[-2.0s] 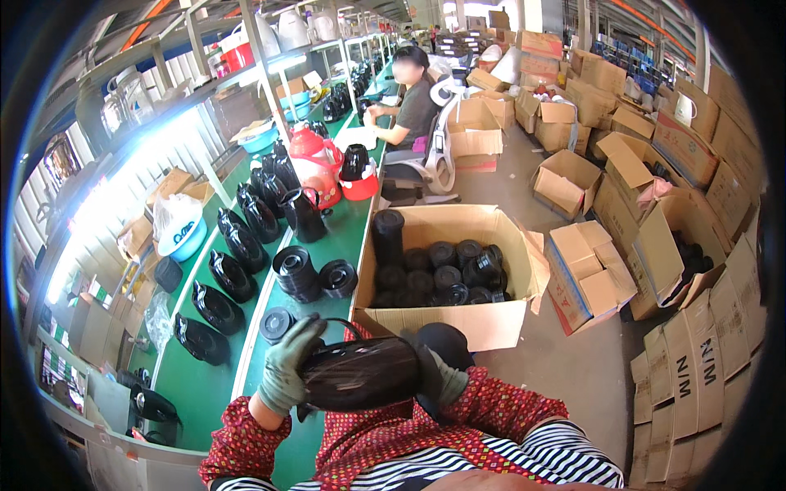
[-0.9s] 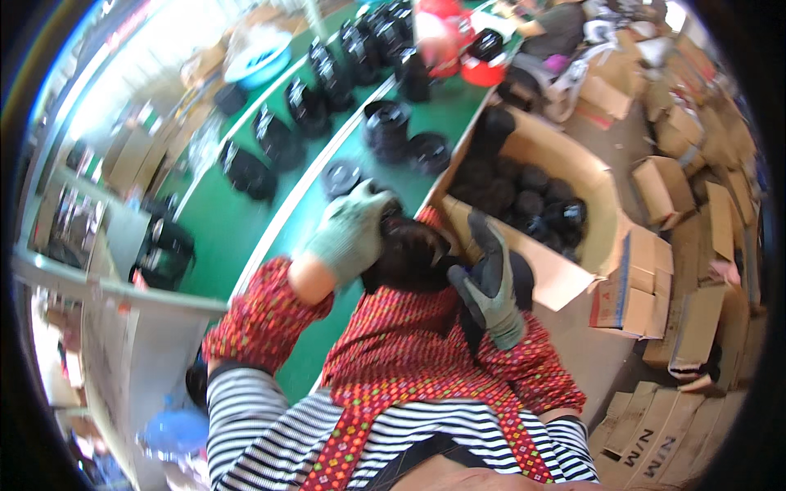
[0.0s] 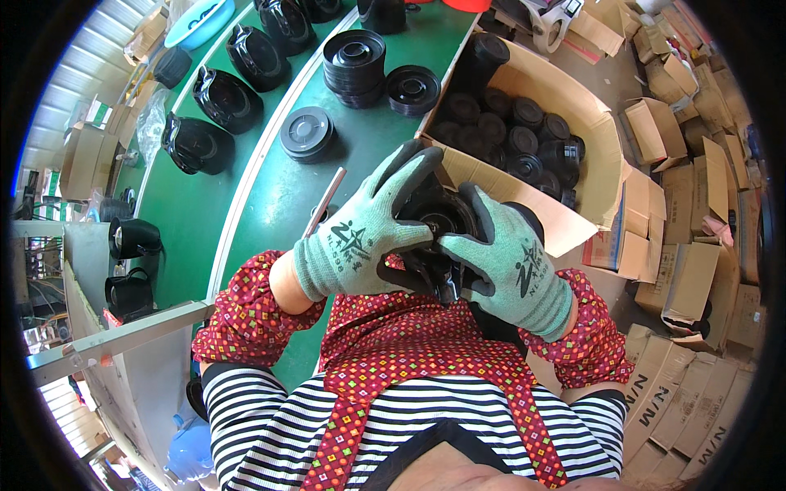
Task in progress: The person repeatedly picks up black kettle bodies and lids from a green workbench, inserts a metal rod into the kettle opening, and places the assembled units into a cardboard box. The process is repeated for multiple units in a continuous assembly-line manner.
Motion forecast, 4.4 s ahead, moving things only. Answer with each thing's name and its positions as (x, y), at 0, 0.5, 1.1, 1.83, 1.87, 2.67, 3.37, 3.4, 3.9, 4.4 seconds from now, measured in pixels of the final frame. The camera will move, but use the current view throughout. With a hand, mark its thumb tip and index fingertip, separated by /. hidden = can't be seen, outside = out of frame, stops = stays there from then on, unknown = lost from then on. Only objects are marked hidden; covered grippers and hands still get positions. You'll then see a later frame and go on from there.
glossy black kettle body: (438, 233) (447, 239) (457, 284) (472, 258) (473, 266) (465, 264) (456, 263) (456, 263) (454, 261) (453, 234)
metal T-handle wrench: (325, 201) (325, 201) (324, 204) (466, 218) (453, 235) (451, 218) (449, 207) (449, 209) (403, 162) (323, 215)
round black base lid: hidden hidden (452, 241) hidden hidden hidden (445, 250) (445, 252) (455, 231) (464, 168)
left hand: (404, 277)/(433, 238) (433, 297)/(415, 245) (320, 241)/(308, 200) (480, 202)/(502, 161) (489, 220)/(515, 182) (532, 243)/(521, 181) (431, 233)/(446, 187) (432, 232)/(447, 188) (376, 183)/(376, 167) (364, 267)/(334, 214)
right hand: (454, 282)/(438, 238) (525, 211)/(505, 191) (443, 254)/(448, 227) (442, 197)/(432, 177) (441, 197)/(431, 177) (457, 199)/(446, 179) (464, 227)/(465, 186) (465, 228)/(466, 187) (473, 248)/(473, 192) (507, 187)/(497, 171)

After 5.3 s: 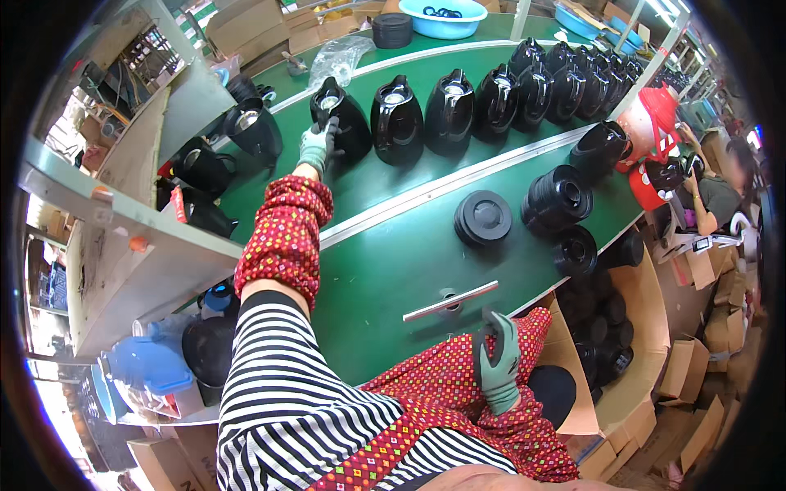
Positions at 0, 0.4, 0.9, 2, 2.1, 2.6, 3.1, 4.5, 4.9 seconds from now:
glossy black kettle body: (341, 123) (360, 118) stops
glossy black kettle body: (254, 131) (254, 131) (279, 152) (498, 351) (476, 345) (411, 293) (457, 325) (543, 418) (546, 421)
round black base lid: (485, 216) (485, 216) (485, 216) (485, 216) (485, 216) (479, 216) (522, 326) (583, 419) (577, 422)
left hand: (336, 119)/(337, 128) (294, 115)/(260, 114) (285, 152)/(262, 145) (455, 340)/(468, 281) (449, 324)/(456, 274) (405, 302)/(417, 274) (429, 318)/(448, 301) (489, 385)/(505, 339) (490, 382)/(512, 337)
right hand: (482, 338)/(490, 312) (477, 339)/(483, 315) (469, 340)/(480, 315) (551, 369)/(526, 336) (536, 348)/(502, 320) (460, 236)/(473, 191) (508, 358)/(535, 286) (571, 443)/(610, 384) (590, 433)/(614, 369)

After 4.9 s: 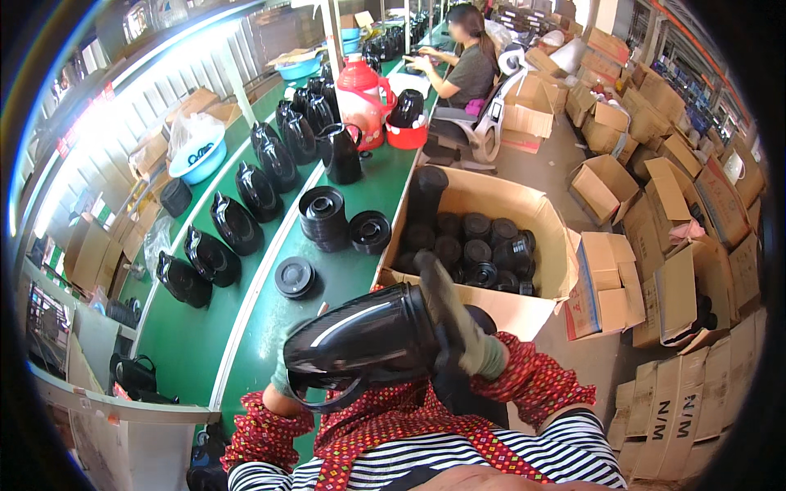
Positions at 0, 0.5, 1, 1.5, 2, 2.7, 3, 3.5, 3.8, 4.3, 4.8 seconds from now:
glossy black kettle body: (360, 341) (364, 347) (377, 356) (375, 385) (385, 342) (386, 361) (392, 364) (399, 365) (424, 346) (423, 378) (414, 368)
metal T-handle wrench: (322, 311) (322, 311) (322, 311) (322, 311) (322, 311) (322, 311) (322, 311) (322, 311) (322, 311) (316, 332) (388, 301)
round black base lid: (427, 322) (434, 334) (452, 348) (440, 395) (466, 341) hidden hidden hidden hidden (416, 341) (413, 314)
left hand: (341, 356)/(331, 319) (332, 346)/(330, 318) (340, 347)/(339, 322) (373, 359)/(383, 328) (290, 305)/(321, 293) (356, 365)/(364, 298) (381, 402)/(390, 358) (401, 400)/(410, 377) (433, 424)/(458, 414) (313, 362)/(302, 329) (370, 325)/(373, 292)
right hand: (432, 318)/(413, 265) (431, 369)/(416, 293) (449, 373)/(438, 306) (425, 425)/(416, 360) (448, 320)/(440, 291) (419, 375)/(394, 331) (428, 389)/(394, 355) (435, 311)/(418, 298) (423, 285)/(415, 297) (442, 341)/(441, 337) (399, 297)/(384, 273)

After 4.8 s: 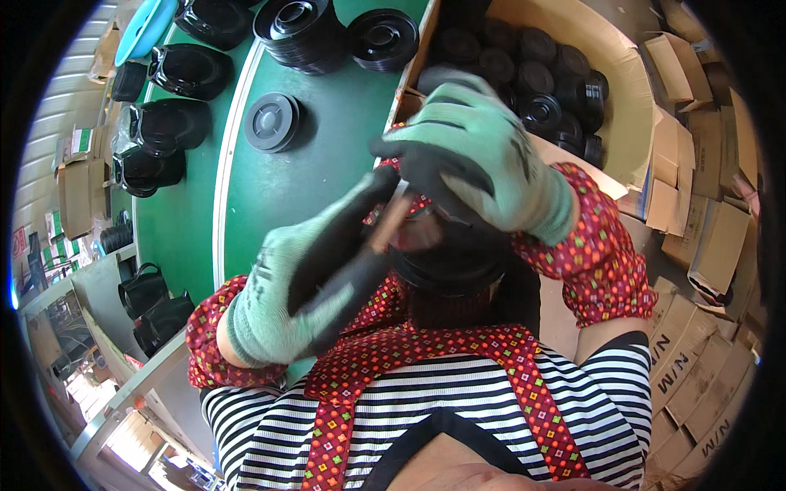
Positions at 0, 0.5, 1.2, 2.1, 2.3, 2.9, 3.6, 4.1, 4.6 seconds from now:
glossy black kettle body: (450, 285) (450, 285) (450, 285) (450, 285) (450, 285) (431, 249) (180, 175) (173, 178) (173, 178)
metal T-handle wrench: (399, 218) (443, 208) (438, 232) (442, 215) (431, 201) (312, 201) (315, 219) (315, 219) hidden
round black base lid: (450, 252) (418, 234) (460, 262) (440, 260) (435, 257) (446, 158) hidden hidden hidden
left hand: (367, 265)/(372, 181) (566, 257)/(559, 221) (393, 253)/(444, 202) (417, 223)/(433, 190) (401, 193)/(403, 171) (349, 259)/(308, 210) (182, 201)/(184, 195) (193, 198)/(183, 196) (539, 81)/(528, 80)
right hand: (422, 183)/(392, 140) (402, 192)/(394, 199) (456, 251)/(453, 192) (448, 246)/(459, 176) (459, 243)/(456, 173) (488, 214)/(494, 165) (368, 177)/(359, 166) (547, 131)/(531, 121) (609, 99)/(603, 107)

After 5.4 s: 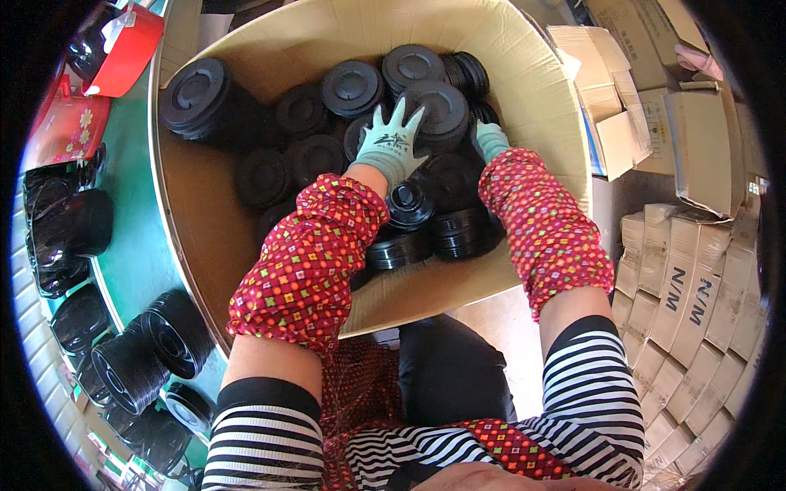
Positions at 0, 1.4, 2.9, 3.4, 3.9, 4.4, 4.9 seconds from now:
stack of black lids: (436, 119) (378, 171) (204, 397) stops
tall stack of black lids: (215, 106) (215, 106) (214, 77) (228, 69) (213, 61) (92, 341) (127, 415)
short stack of black lids: hidden hidden (205, 66) (222, 60) (208, 44) (61, 337) (108, 423)
left hand: (429, 159)/(423, 107) (396, 250)/(303, 152) (193, 119)/(227, 95) (209, 111)/(234, 80) (144, 148)/(174, 82) (99, 409)/(77, 346) (135, 451)/(113, 408)
right hand: (473, 112)/(479, 126) (483, 111)/(437, 101) (254, 22)/(245, 46) (247, 35)/(230, 55) (262, 28)/(242, 40) (84, 309)/(90, 291) (104, 407)/(107, 385)

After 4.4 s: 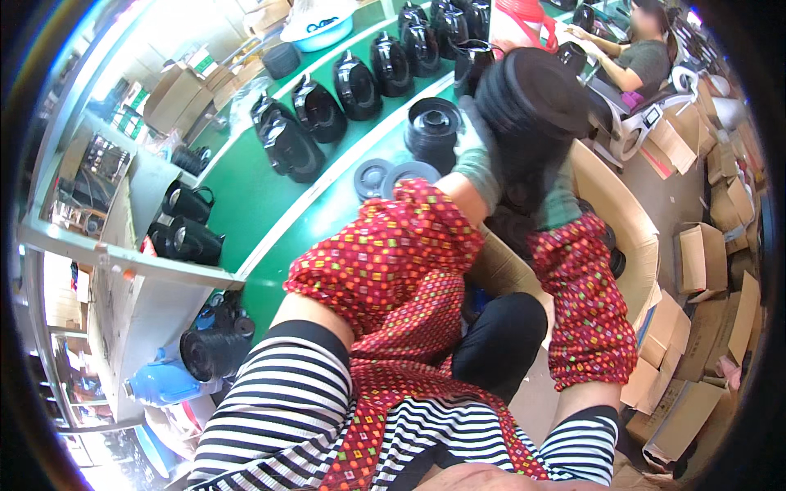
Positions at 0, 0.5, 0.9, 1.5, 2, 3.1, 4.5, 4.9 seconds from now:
glossy black kettle body: (194, 242) (194, 242) (194, 242) (194, 242) (194, 242) (180, 257) (432, 351) (344, 315)
tall stack of black lids: (528, 117) (365, 118) (386, 133) (386, 145) (377, 161) stops
short stack of black lids: (538, 93) (368, 91) (385, 110) (383, 122) (413, 126) (428, 183) stops
left hand: (455, 96)/(509, 96) (310, 121)/(369, 102) (338, 141)/(379, 126) (328, 113)/(351, 109) (400, 144)/(368, 112) (227, 215)/(195, 231) (375, 357)/(390, 273) (356, 311)/(360, 271)
right hand: (546, 117)/(517, 108) (408, 94)/(385, 99) (427, 109)/(411, 126) (429, 91)/(399, 107) (435, 111)/(425, 99) (517, 164)/(510, 146) (506, 350)/(501, 313) (411, 315)/(408, 282)

